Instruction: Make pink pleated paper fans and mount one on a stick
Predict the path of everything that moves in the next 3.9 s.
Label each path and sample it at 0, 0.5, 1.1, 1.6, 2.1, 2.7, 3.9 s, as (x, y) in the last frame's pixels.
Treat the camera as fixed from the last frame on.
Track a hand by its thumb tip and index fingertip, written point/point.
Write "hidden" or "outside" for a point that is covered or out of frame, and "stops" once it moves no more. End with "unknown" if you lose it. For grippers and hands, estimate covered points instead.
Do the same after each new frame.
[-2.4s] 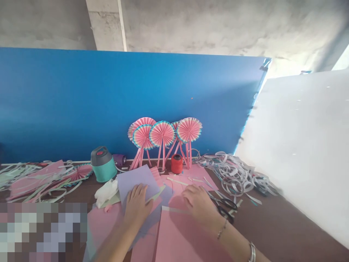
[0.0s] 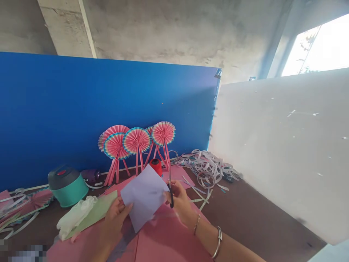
lavender paper sheet: (143, 196) (143, 195) (126, 185) stops
black-handled scissors: (171, 191) (171, 190) (163, 199) stops
left hand: (134, 200)/(133, 195) (131, 200)/(130, 194) (116, 194)/(117, 195) (118, 194)/(119, 196) stops
right hand: (164, 193)/(167, 186) (164, 191)/(167, 184) (158, 205)/(161, 203) stops

